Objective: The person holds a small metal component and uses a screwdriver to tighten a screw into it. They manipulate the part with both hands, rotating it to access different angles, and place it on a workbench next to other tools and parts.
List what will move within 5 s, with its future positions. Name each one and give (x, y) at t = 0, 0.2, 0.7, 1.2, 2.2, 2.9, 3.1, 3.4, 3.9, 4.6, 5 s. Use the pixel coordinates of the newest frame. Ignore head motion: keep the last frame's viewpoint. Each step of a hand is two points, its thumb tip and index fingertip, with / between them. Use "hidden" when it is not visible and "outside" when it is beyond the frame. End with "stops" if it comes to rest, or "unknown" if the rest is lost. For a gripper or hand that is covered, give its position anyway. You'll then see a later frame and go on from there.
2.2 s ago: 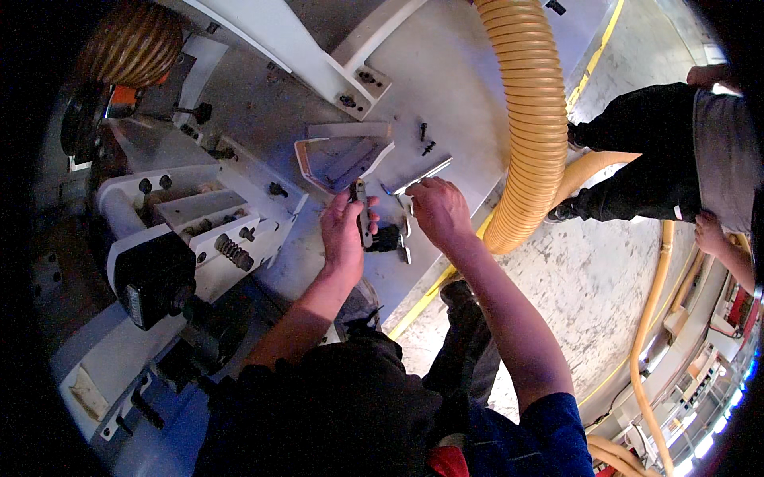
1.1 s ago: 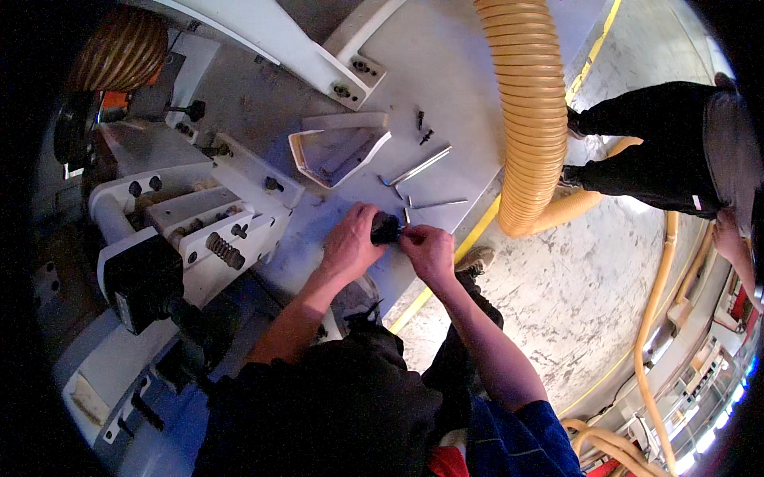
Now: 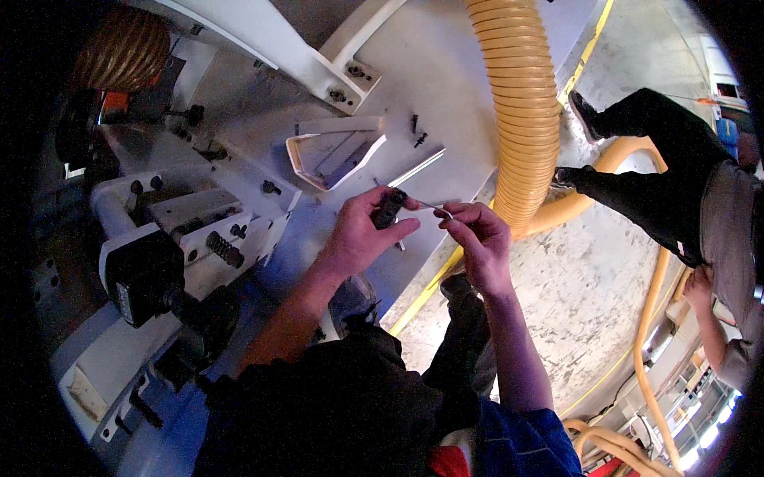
dark metal block component: (388, 209) (404, 203) (426, 204) (435, 212) (463, 230) (470, 230) (473, 236) (478, 247) (494, 246) (490, 278) (481, 270)
small hex key with blue tip: (432, 206) (455, 211) (477, 218) (493, 213) (495, 218) (515, 246) (524, 255) (533, 260) hidden hidden (572, 228)
left hand: (414, 226)/(407, 210) (436, 224)/(427, 207) (457, 223)/(448, 208) (462, 220)/(462, 219) (475, 233)/(486, 226) (473, 239)/(472, 252) (472, 247)/(465, 265) (482, 254)/(484, 264) (494, 259)/(488, 269) (492, 299)/(479, 293) (482, 282)/(470, 274)
right hand: (448, 224)/(450, 219) (465, 230)/(469, 225) (509, 231)/(510, 232) (521, 214)/(512, 204) (491, 229)/(498, 215) (499, 242)/(500, 227) (504, 251)/(503, 235) (516, 255)/(513, 241) (519, 256)/(528, 254) (504, 301)/(518, 295) (516, 293)/(524, 285)

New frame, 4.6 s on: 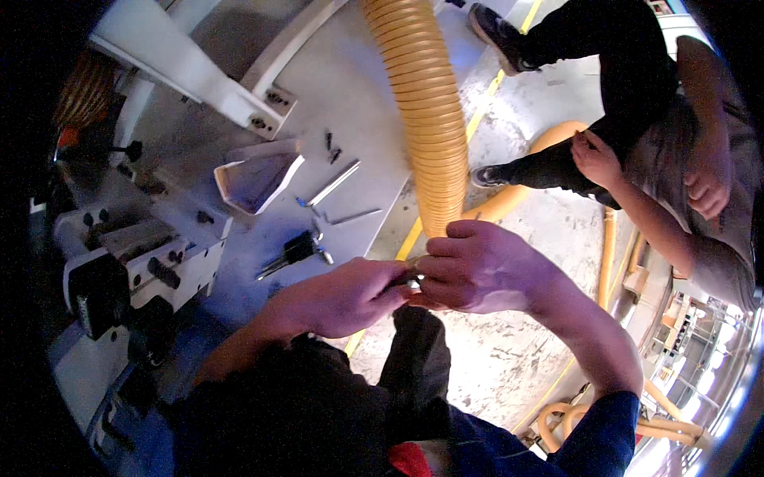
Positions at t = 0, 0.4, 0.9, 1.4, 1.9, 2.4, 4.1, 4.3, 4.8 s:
dark metal block component: (406, 275) (396, 269) (376, 233) (378, 234) (384, 253) (389, 237) (392, 244) (395, 254) (384, 254)
small hex key with blue tip: hidden (480, 215) (425, 247) (422, 237) (431, 231) (438, 233) (438, 228) (441, 225) (437, 235)
left hand: (410, 294)/(399, 292) (398, 281)/(387, 275) (370, 223)/(402, 221) (380, 229)/(401, 207) (389, 239)/(409, 217) (396, 239)/(412, 212) (396, 240)/(415, 219) (399, 238)/(419, 220) (386, 225)/(409, 227)
right hand: (422, 295)/(434, 286) (434, 285)/(439, 277) (399, 248)/(415, 218) (396, 230)/(400, 225) (410, 225)/(416, 217) (417, 229)/(420, 226) (412, 237)/(420, 229) (415, 233)/(423, 228) (403, 242)/(415, 227)

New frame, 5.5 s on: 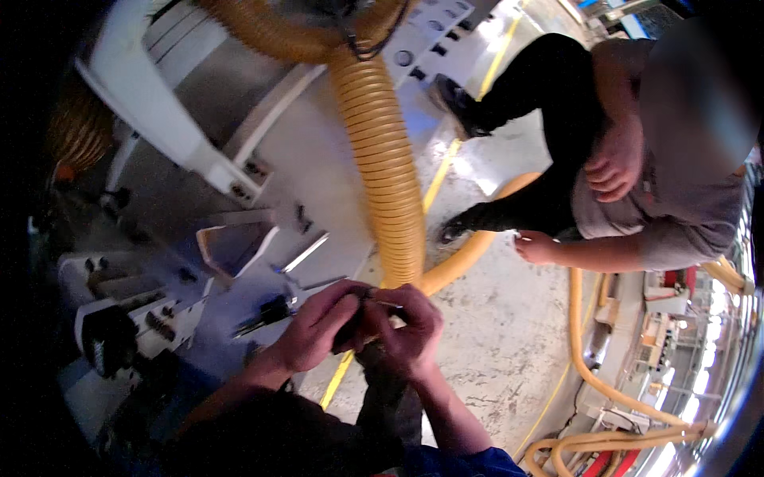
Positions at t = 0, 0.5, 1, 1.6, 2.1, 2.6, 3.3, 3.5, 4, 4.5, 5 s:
dark metal block component: (355, 320) (351, 317) (345, 320) (341, 315) (347, 319) (347, 317) (348, 318) (345, 317) (341, 309) (340, 310) (350, 318)
left hand: (355, 299)/(376, 297) (349, 293)/(374, 294) (348, 295)/(365, 290) (346, 297)/(361, 280) (356, 295)/(372, 282) (352, 296)/(369, 282) (352, 299)/(367, 283) (350, 298)/(366, 282) (344, 287)/(358, 277) (343, 285)/(356, 274) (353, 294)/(371, 282)
right hand: (372, 304)/(377, 294) (387, 318)/(378, 291) (359, 302)/(368, 298) (361, 302)/(368, 292) (370, 302)/(379, 293) (368, 303)/(379, 297) (365, 304)/(373, 294) (362, 304)/(370, 293) (354, 289)/(362, 277) (356, 291)/(366, 282) (365, 303)/(375, 291)

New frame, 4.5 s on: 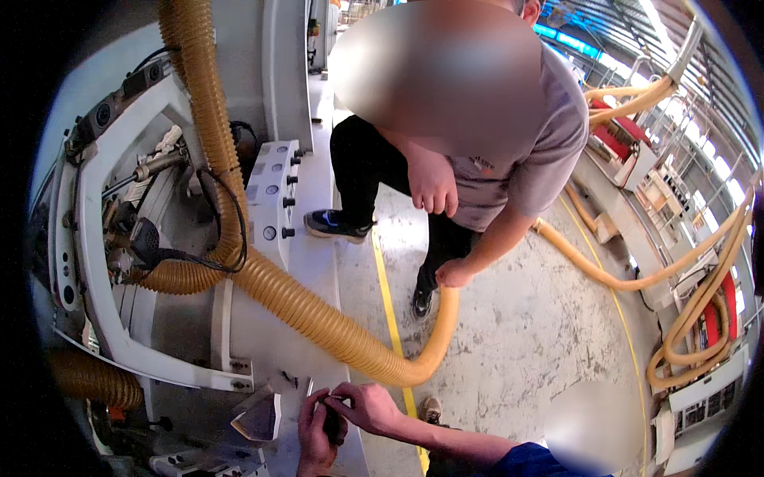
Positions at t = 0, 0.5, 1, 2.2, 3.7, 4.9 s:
left hand: (320, 405)/(326, 393) (325, 406)/(334, 393) (324, 404)/(335, 391) (335, 408)/(338, 397) stops

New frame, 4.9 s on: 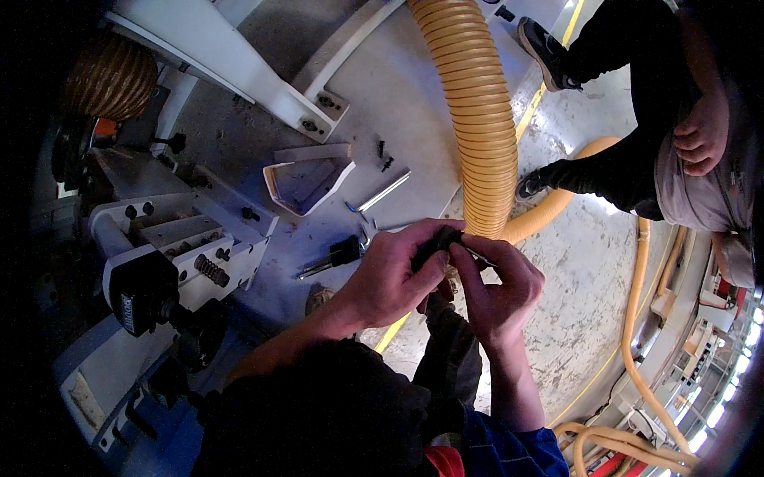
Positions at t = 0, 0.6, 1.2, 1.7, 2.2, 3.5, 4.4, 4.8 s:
dark metal block component: (434, 248) (472, 348) outside hidden hidden outside outside outside
small hex key with blue tip: (479, 256) (541, 353) outside outside hidden outside stops
left hand: (448, 251)/(459, 228) (498, 375)/(519, 314) outside/(533, 476) outside outside outside outside outside
right hand: (459, 253)/(468, 240) (502, 357)/(531, 341) outside outside outside outside stops

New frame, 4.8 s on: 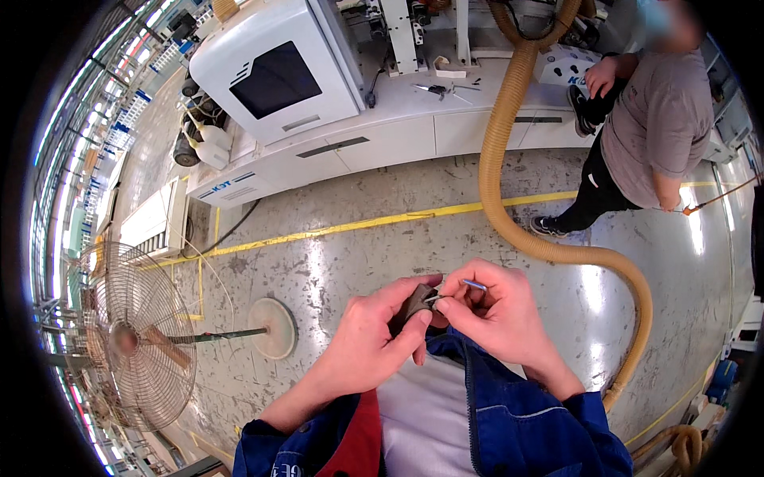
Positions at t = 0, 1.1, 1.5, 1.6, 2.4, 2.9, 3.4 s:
dark metal block component: (413, 306) (420, 306) (425, 303) (426, 300) (432, 310) (420, 314) (420, 313)
small hex key with blue tip: (473, 285) (479, 369) (478, 373) (479, 371) (481, 368) (496, 320) (513, 305)
left hand: (427, 316)/(436, 288) (454, 316)/(456, 303) (457, 313)/(452, 309) (458, 311)/(453, 309) (463, 316)/(461, 308) (446, 319)/(454, 302) (441, 312)/(457, 300)
right hand: (442, 301)/(447, 295) (464, 306)/(448, 310) (466, 311)/(448, 318) (466, 310)/(450, 318) (471, 308)/(453, 316) (471, 302)/(471, 315) (472, 302)/(475, 319)

